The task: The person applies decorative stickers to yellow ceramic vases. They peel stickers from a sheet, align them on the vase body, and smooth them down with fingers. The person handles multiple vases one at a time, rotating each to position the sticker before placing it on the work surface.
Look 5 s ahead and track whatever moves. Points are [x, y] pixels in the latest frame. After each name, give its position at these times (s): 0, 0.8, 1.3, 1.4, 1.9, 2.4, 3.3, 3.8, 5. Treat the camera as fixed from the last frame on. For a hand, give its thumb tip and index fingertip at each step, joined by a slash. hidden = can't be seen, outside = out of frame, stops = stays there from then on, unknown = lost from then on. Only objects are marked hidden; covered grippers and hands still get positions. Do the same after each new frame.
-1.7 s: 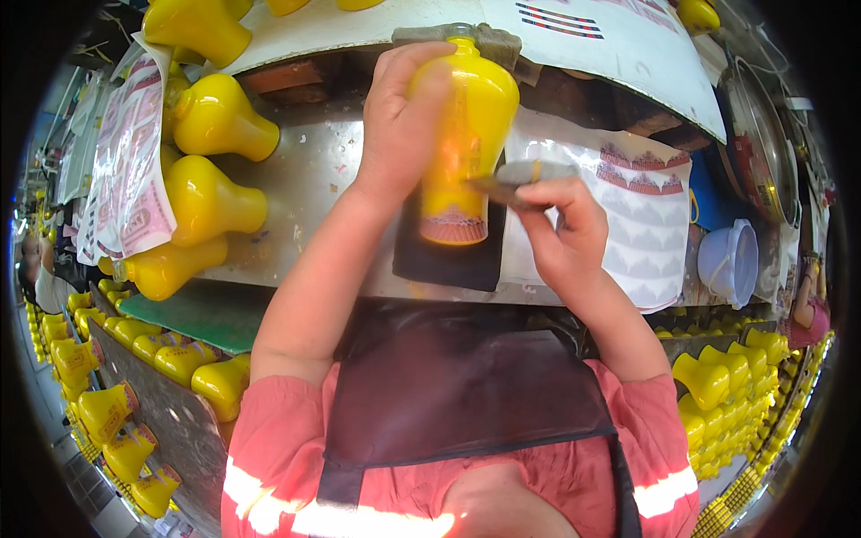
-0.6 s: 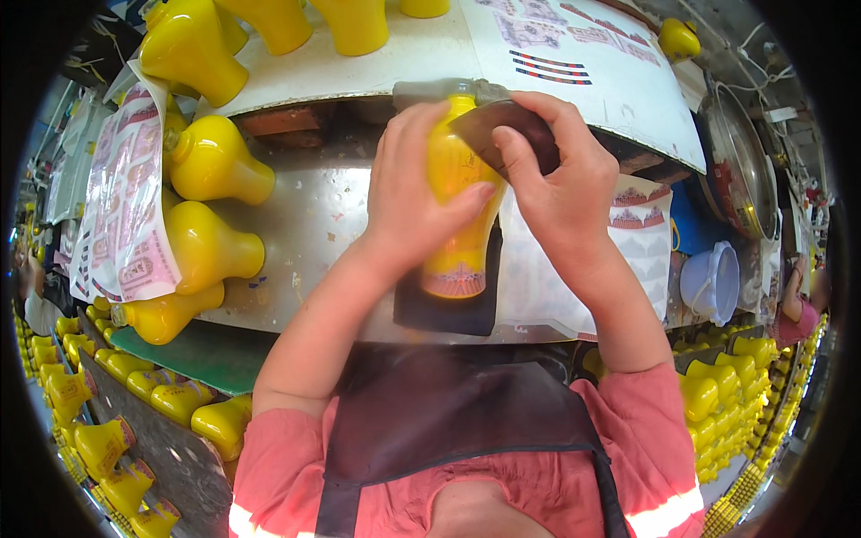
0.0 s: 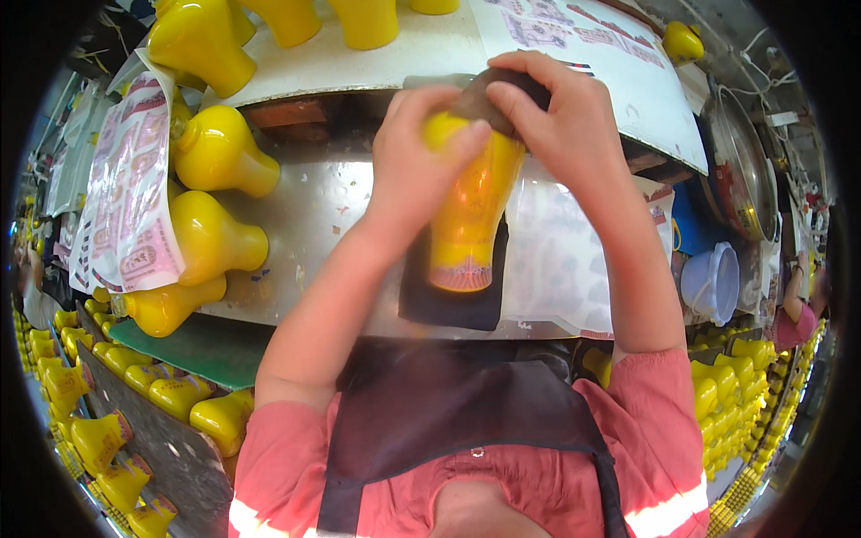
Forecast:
yellow ceramic vase: [470, 188] [468, 180] [472, 186] [473, 185] [465, 187] [460, 183] [460, 177] [462, 177] [451, 188]
flat brown scraper: [495, 100] [499, 94] [502, 90] [488, 97] [517, 143] [519, 238] [519, 275] [537, 276] [638, 145]
left hand: [480, 133]/[453, 98] [418, 102]/[440, 94] [483, 214]/[416, 119] [484, 219]/[416, 119] [470, 235]/[424, 151] [438, 220]/[418, 164] [458, 271]/[423, 181] [457, 265]/[424, 190] [441, 216]/[409, 154]
right hand: [499, 92]/[498, 69] [429, 308]/[415, 287] [506, 87]/[499, 55] [489, 85]/[483, 59] [528, 129]/[526, 105] [513, 248]/[524, 242] [489, 222]/[490, 189] [509, 207]/[506, 183] [636, 95]/[640, 84]

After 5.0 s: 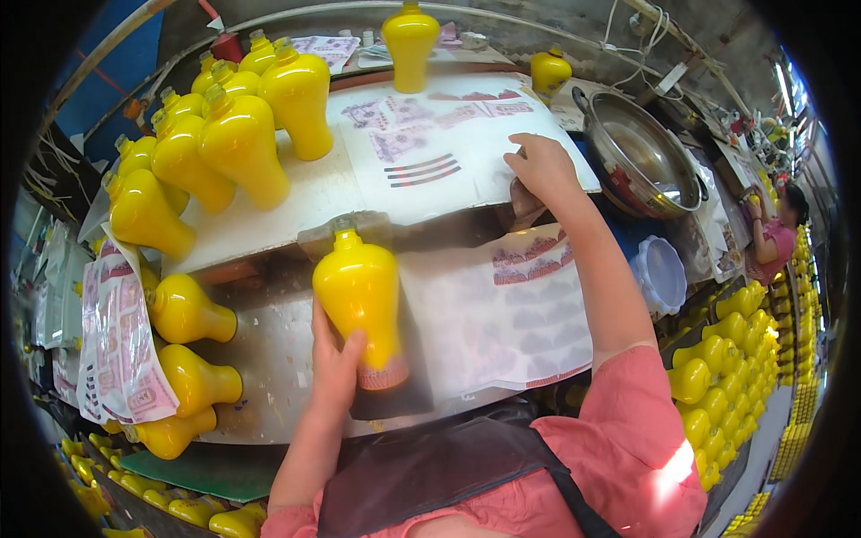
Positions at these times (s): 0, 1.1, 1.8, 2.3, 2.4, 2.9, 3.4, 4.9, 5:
flat brown scraper: [525, 199] [443, 168] [420, 200] [489, 313] [484, 336] [482, 374] [488, 363] [427, 347] [426, 347]
lotus flower sticker: [397, 143] [399, 145] [346, 163] [373, 341] [376, 368] [396, 391] [387, 370] [370, 308] [370, 308]
left hand: [360, 332]/[327, 286] [371, 339]/[334, 288] [348, 256]/[304, 210] [374, 287]/[380, 269] [381, 304]/[391, 269] [397, 390]/[381, 341] [356, 292]/[321, 255] [378, 310]/[364, 254] [378, 310]/[365, 254]
right hand: [507, 156]/[510, 141] [416, 142]/[428, 136] [399, 160]/[383, 150] [404, 268]/[404, 274] [398, 306]/[403, 302] [421, 337]/[422, 332] [452, 318]/[441, 315] [387, 310]/[398, 239] [387, 310]/[398, 238]

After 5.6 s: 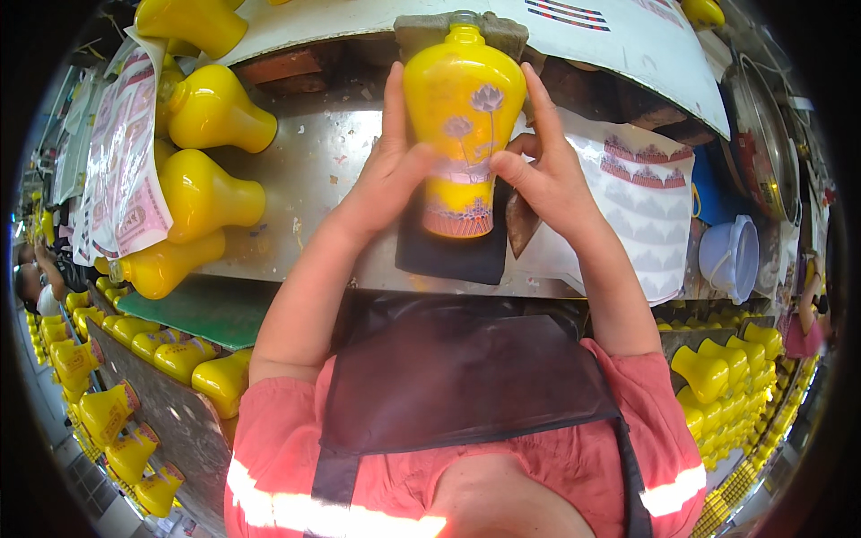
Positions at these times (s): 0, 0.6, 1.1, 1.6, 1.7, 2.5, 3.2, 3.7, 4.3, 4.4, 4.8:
flat brown scraper: [522, 219] [521, 216] [521, 218] [525, 182] [523, 176] [522, 172] [545, 148] [481, 81] [513, 229] [513, 231] [515, 236]
lotus flower sticker: [467, 132] [468, 133] [471, 135] [474, 135] [473, 134] [475, 137] [486, 132] [473, 134] [464, 129] stops
left hand: [441, 149]/[392, 68] [443, 164]/[398, 69] [435, 163]/[401, 72] [471, 144]/[436, 55] [484, 145]/[446, 55] [484, 137]/[437, 55] [485, 136]/[427, 54] [441, 123]/[415, 53] [464, 158]/[390, 81] [464, 159]/[389, 80] [458, 162]/[390, 79]
right hand: [483, 160]/[527, 69] [482, 164]/[524, 70] [485, 164]/[525, 74] [487, 100]/[503, 53] [481, 93]/[500, 53] [491, 103]/[458, 62] [527, 46]/[512, 27] [506, 109]/[480, 86] [480, 152]/[512, 94] [479, 159]/[512, 95] [475, 166]/[511, 94]

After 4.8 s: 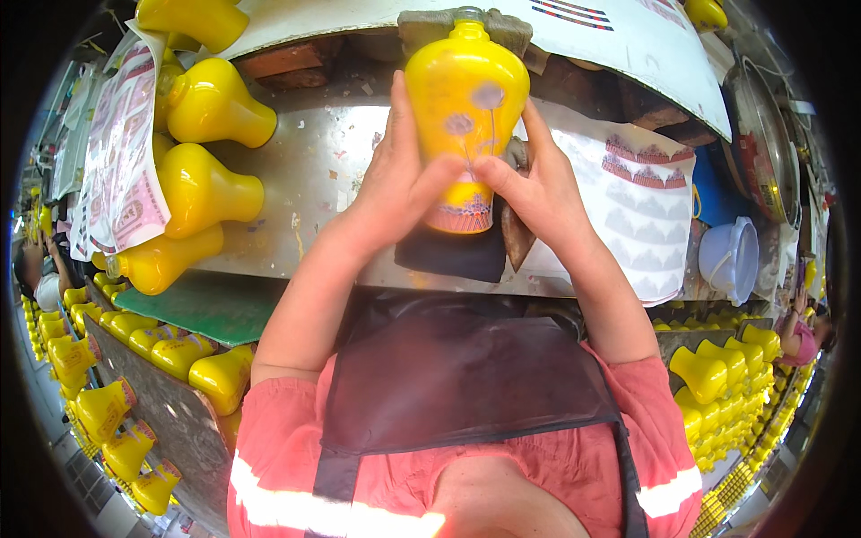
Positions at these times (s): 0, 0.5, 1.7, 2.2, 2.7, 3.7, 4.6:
flat brown scraper: [517, 234] [522, 228] [535, 224] [552, 61] [471, 173] [529, 217] [543, 57]
left hand: [459, 159]/[392, 74] [454, 157]/[406, 79] [475, 144]/[426, 49] [485, 141]/[416, 38] [435, 74]/[416, 38] [481, 146]/[454, 58] [493, 146]/[407, 47]
right hand: [477, 162]/[514, 91] [474, 163]/[505, 91] [499, 155]/[512, 102] [534, 80]/[531, 53] [505, 206]/[494, 197] [497, 143]/[496, 101] [532, 74]/[529, 41]

